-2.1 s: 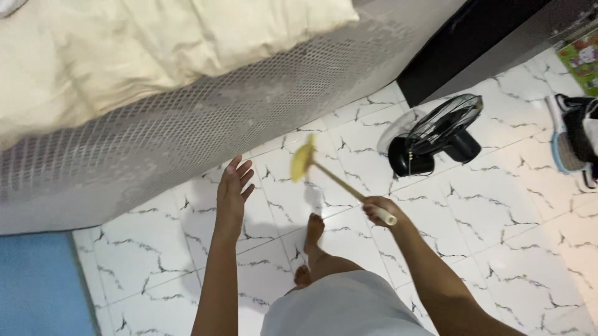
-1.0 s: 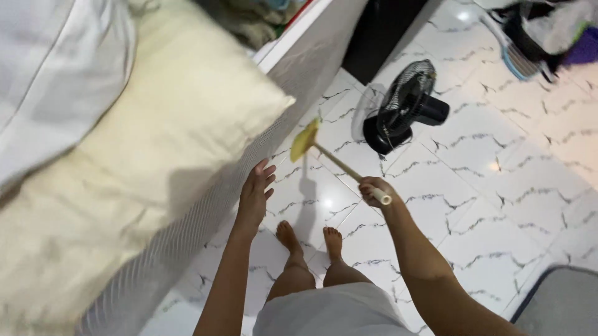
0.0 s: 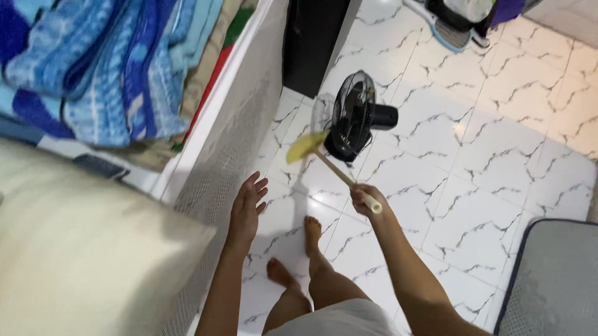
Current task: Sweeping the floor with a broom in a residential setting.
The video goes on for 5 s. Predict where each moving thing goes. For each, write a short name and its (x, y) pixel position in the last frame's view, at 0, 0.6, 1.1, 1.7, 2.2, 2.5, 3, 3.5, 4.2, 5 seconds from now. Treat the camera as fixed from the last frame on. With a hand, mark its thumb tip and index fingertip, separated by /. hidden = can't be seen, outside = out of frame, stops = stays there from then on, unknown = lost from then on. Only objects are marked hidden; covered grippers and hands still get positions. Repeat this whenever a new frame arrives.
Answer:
yellow broom: (335, 169) (326, 129) (372, 212) (319, 247) (444, 225) (410, 253) (490, 226) (492, 277) (546, 252) (575, 224)
left hand: (250, 183)/(259, 174) (285, 157)/(290, 155) (305, 176)/(311, 171) (339, 218)/(343, 205) (405, 219)/(397, 208) (456, 217)/(443, 207) (480, 218)/(463, 208) (526, 214)/(506, 206) outside/(580, 173) outside
right hand: (355, 184)/(357, 188) (347, 146)/(350, 147) (405, 244)/(405, 245) (336, 277)/(331, 275) (442, 265)/(439, 260) (438, 299)/(427, 290) (488, 265)/(486, 261) (523, 320)/(508, 309) (539, 304)/(539, 300) (568, 240)/(567, 240)

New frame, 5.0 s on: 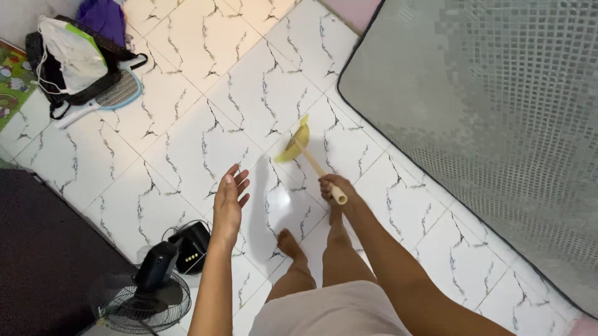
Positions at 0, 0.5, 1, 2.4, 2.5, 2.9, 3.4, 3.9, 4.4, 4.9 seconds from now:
yellow broom: (311, 161) (418, 165) (370, 112) (341, 0) (346, 3) outside outside outside outside outside
left hand: (227, 175)/(237, 166) (316, 96)/(318, 97) (314, 87)/(313, 90) outside outside outside outside outside outside outside
right hand: (324, 175)/(323, 179) (419, 176)/(418, 180) (359, 122)/(359, 125) (357, 7)/(360, 9) outside outside outside outside outside outside

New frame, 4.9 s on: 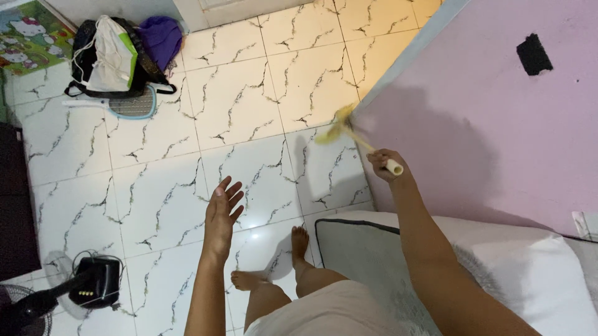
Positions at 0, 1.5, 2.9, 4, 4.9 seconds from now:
yellow broom: (360, 142) (280, 176) (173, 335) (82, 326) (50, 236)
left hand: (220, 189)/(230, 178) (103, 302)/(127, 274) outside outside outside
right hand: (375, 150)/(372, 152) (299, 211)/(301, 212) outside (118, 314)/(120, 322) (86, 240)/(89, 243)

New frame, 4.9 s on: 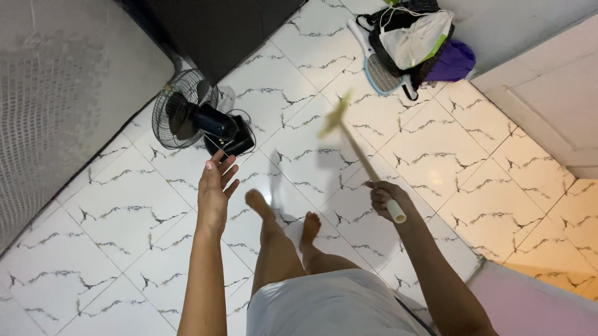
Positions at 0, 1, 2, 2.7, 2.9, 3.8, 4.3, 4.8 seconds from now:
yellow broom: (358, 153) (289, 88) (319, 51) (346, 52) (349, 53) (321, 61) (220, 114) (287, 150)
left hand: (208, 160)/(221, 151) (136, 39)/(162, 52) outside outside outside outside (120, 47)/(147, 52) (105, 101)/(133, 101)
right hand: (374, 184)/(371, 186) (300, 116)/(295, 120) (329, 69)/(325, 73) (367, 61)/(360, 64) (367, 66)/(359, 70) (336, 66)/(331, 71) (238, 131)/(235, 138) (318, 161)/(309, 166)

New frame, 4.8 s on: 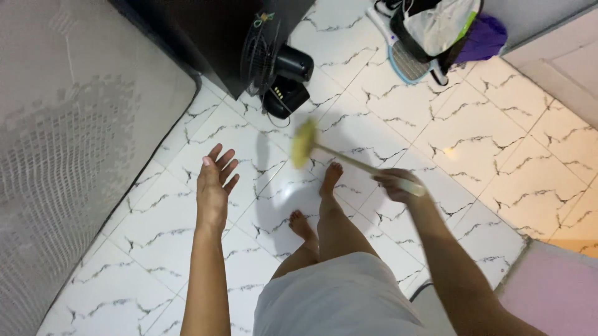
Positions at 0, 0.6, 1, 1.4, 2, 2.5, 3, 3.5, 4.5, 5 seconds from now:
yellow broom: (349, 161) (380, 91) (421, 96) (413, 42) outside outside outside outside (445, 49) (479, 76)
left hand: (205, 157)/(220, 146) (306, 45)/(310, 50) outside outside outside outside outside outside outside outside
right hand: (384, 169)/(376, 176) (395, 114)/(388, 118) (447, 113)/(439, 117) (424, 67)/(417, 69) (398, 13)/(389, 11) outside outside outside (453, 83)/(445, 84) (465, 109)/(455, 112)

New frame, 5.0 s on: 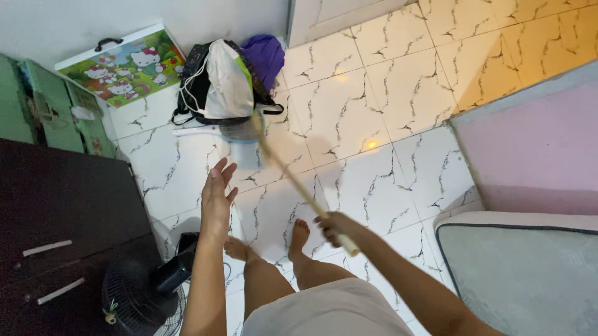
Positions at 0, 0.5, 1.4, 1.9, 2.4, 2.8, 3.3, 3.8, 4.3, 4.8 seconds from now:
yellow broom: (297, 185) (343, 177) (312, 131) (355, 76) (379, 54) (393, 13) (381, 11) outside outside (435, 23)
left hand: (213, 169)/(225, 159) (241, 146)/(252, 140) (266, 40)/(277, 49) (264, 8)/(273, 22) outside outside outside outside outside outside
right hand: (318, 224)/(315, 225) (370, 186)/(365, 194) (344, 143)/(338, 147) (363, 110)/(363, 115) (401, 69)/(398, 72) (400, 40)/(399, 46) (408, 27)/(399, 29) (395, 8)/(385, 13) outside (410, 42)/(406, 52)

